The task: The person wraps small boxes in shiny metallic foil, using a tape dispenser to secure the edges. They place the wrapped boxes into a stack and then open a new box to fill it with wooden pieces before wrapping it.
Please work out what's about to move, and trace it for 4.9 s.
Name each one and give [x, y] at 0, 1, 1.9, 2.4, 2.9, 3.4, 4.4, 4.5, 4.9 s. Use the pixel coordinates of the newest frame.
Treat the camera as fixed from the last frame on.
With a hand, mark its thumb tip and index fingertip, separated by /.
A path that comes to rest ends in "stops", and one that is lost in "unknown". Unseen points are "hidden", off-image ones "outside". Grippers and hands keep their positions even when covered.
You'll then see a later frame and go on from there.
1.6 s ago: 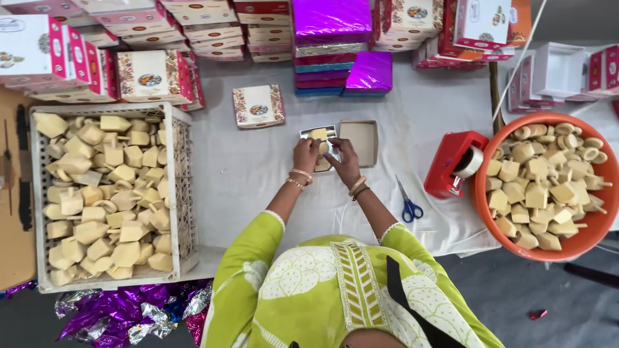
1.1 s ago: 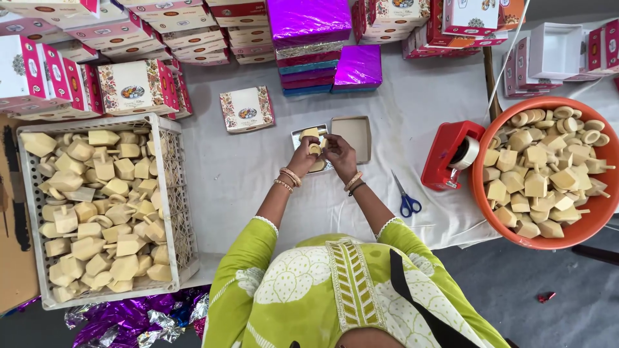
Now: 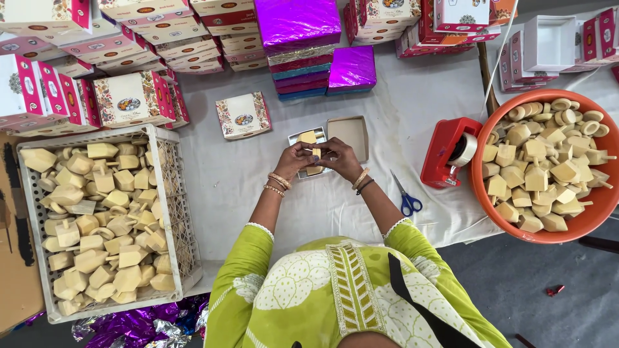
cream patterned box lid with purple sides: [348, 137] [347, 136] [365, 166] [316, 169] [311, 151] [314, 150] [311, 150] stops
left hand: [314, 156]/[314, 148] [324, 146]/[326, 136] [319, 183]/[313, 160] [308, 173]/[296, 157] [298, 152]/[284, 132] [295, 149]/[291, 131] [299, 159]/[293, 161] [301, 161]/[293, 162] [299, 164]/[288, 149]
right hand: [316, 163]/[312, 145] [357, 163]/[351, 152] [383, 171]/[377, 164] [331, 177]/[336, 155] [325, 155]/[330, 135] [327, 159]/[333, 139] [328, 164]/[330, 151] [328, 163]/[330, 153] [323, 164]/[329, 145]

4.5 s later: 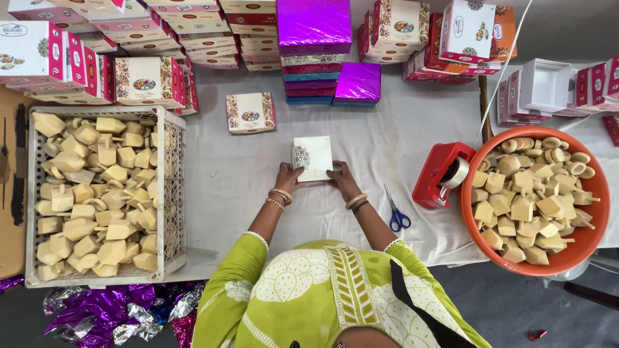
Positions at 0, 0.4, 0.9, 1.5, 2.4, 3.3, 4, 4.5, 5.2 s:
cream patterned box lid with purple sides: [312, 159] [308, 158] [306, 164] [298, 163] [305, 150] [293, 146] [302, 136] [309, 135] [309, 135]
blue and silver foil sheet: hidden hidden outside outside outside [149, 158] [295, 159] [304, 156] [308, 167]
left hand: [301, 168]/[294, 168] [299, 170]/[290, 154] [299, 177]/[287, 167] [26, 233]/[26, 227] outside [194, 145]/[189, 136] [290, 153]/[284, 139] [306, 155]/[308, 153] [310, 157]/[307, 155]
right hand: [327, 171]/[331, 162] [323, 171]/[330, 154] [313, 174]/[308, 158] [316, 174]/[310, 155] [323, 167]/[322, 145] [299, 163]/[299, 147] [314, 154]/[316, 144] [317, 156]/[325, 139] [323, 161]/[323, 144]

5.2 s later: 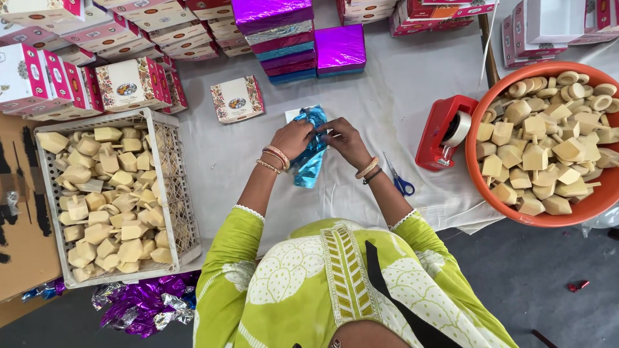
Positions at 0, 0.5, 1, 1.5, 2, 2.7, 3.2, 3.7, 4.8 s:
blue and silver foil sheet: [309, 147] [312, 154] [316, 156] [319, 153] [316, 159] [310, 145] [305, 135] [296, 140] [300, 141]
left hand: [312, 136]/[309, 135] [313, 143]/[312, 144] [317, 144]/[315, 144] [318, 149]/[317, 143] [321, 158]/[320, 155] [293, 148]/[289, 145] [297, 156]/[300, 145] [319, 163]/[305, 127] [314, 160]/[316, 140]
right hand: [324, 139]/[322, 121] [324, 150]/[324, 145] [328, 152]/[326, 146] [341, 151]/[333, 129] [328, 155]/[327, 143] [341, 139]/[345, 125] [334, 136]/[341, 123] [321, 156]/[328, 139] [354, 133]/[354, 132]

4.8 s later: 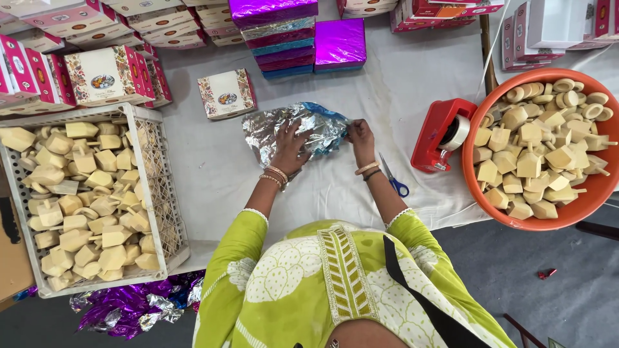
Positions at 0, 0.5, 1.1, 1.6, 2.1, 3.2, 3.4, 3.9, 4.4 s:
left hand: [308, 153]/[311, 132] [320, 144]/[320, 136] [315, 136]/[317, 132] [320, 142]/[325, 137] [324, 143]/[324, 139] [318, 163]/[312, 166] [314, 172]/[315, 164] [281, 171]/[286, 164] [303, 146]/[302, 139]
right hand: [350, 126]/[350, 124] [339, 135]/[333, 130] [331, 138]/[335, 131] [332, 143]/[333, 134] [332, 144]/[336, 136] [351, 137]/[355, 126] [355, 137]/[358, 123] [359, 134]/[361, 117] [360, 140]/[357, 112]

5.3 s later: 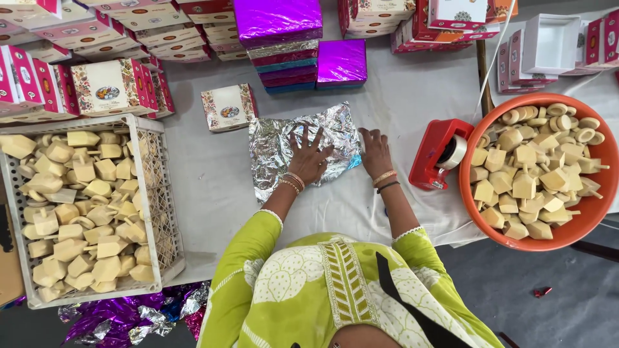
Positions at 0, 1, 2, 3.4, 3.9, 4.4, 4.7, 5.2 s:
cream patterned box lid with purple sides: hidden hidden hidden [353, 97] [314, 123] [305, 131] hidden hidden
small white box base: hidden hidden hidden hidden hidden [304, 123] [303, 137] [306, 132]
blue and silver foil sheet: [303, 152] [303, 153] [299, 153] [306, 140] [291, 147] [286, 144] [292, 141] [303, 135]
left hand: [325, 163]/[333, 145] [276, 128]/[278, 121] [320, 158]/[319, 134] [325, 164]/[313, 134] [327, 149]/[314, 129] [314, 153]/[314, 139] [305, 172]/[307, 166] [299, 151]/[290, 146]
right hand: [363, 151]/[359, 128] [310, 117]/[310, 117] [304, 115]/[307, 111] [368, 103]/[372, 87] [336, 132]/[343, 109] [316, 141]/[312, 118] [316, 162]/[307, 149] [334, 158]/[333, 136]

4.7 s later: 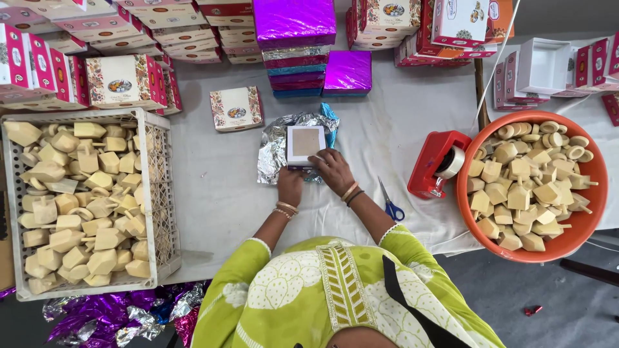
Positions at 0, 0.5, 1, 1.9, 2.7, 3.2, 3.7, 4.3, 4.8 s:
blue and silver foil sheet: [295, 148] [306, 142] [304, 136] [317, 145] [306, 136] [306, 136] [306, 136] [306, 136] [304, 142]
left hand: [305, 179]/[307, 174] [300, 159]/[291, 154] [296, 154]/[289, 141] [278, 163]/[266, 143] [288, 151]/[266, 135] [298, 168]/[282, 133] [297, 162]/[286, 138] [295, 161]/[288, 146] [303, 176]/[314, 149]
right hand: [317, 169]/[310, 155] [334, 166]/[334, 145] [329, 141]/[334, 125] [324, 169]/[322, 148] [335, 152]/[325, 141] [330, 159]/[327, 142] [319, 161]/[327, 150] [322, 163]/[328, 153] [359, 148]/[360, 137]

